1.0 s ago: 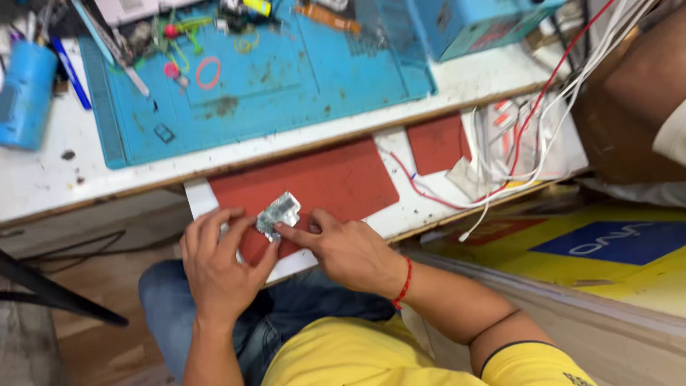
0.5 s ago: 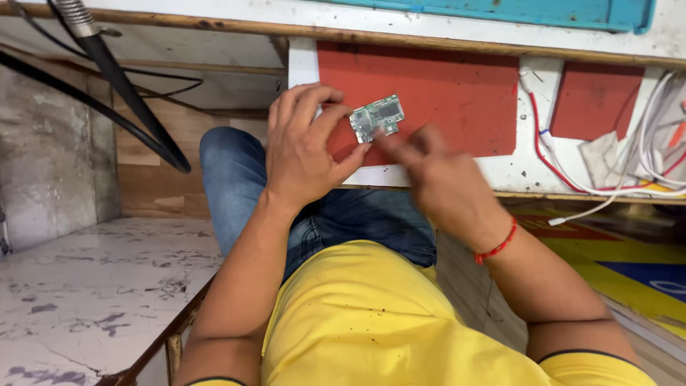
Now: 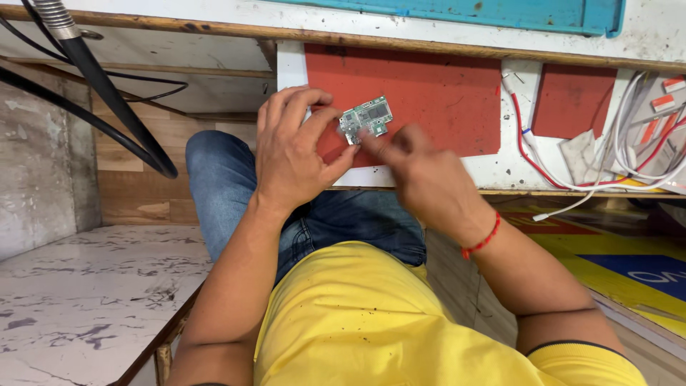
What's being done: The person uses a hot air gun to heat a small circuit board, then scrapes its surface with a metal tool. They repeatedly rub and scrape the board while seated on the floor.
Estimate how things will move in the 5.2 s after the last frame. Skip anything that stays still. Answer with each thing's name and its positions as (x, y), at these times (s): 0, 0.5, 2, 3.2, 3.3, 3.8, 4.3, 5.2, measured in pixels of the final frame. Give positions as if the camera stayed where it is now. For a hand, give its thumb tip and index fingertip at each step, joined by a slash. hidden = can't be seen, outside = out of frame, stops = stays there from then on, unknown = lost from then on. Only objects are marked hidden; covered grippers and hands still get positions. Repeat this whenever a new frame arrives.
small green circuit board: (366, 119) (365, 119) (365, 120) (360, 110) (363, 121) (358, 118) (353, 109) (363, 114)
small grey cloth scrap: (358, 129) (354, 131) (361, 123) (367, 93) (352, 130) (373, 108) (361, 111) (347, 126)
left hand: (349, 149)/(335, 116) (351, 150)/(334, 117) (349, 149)/(333, 116) (350, 145)/(331, 112) (348, 146)/(329, 114) (342, 145)/(326, 112) (343, 138)/(325, 101) (347, 145)/(330, 112)
right hand: (402, 157)/(370, 124) (400, 160)/(371, 128) (407, 152)/(378, 116) (409, 146)/(378, 108) (404, 153)/(373, 119) (401, 149)/(379, 112) (403, 149)/(375, 112) (403, 151)/(371, 115)

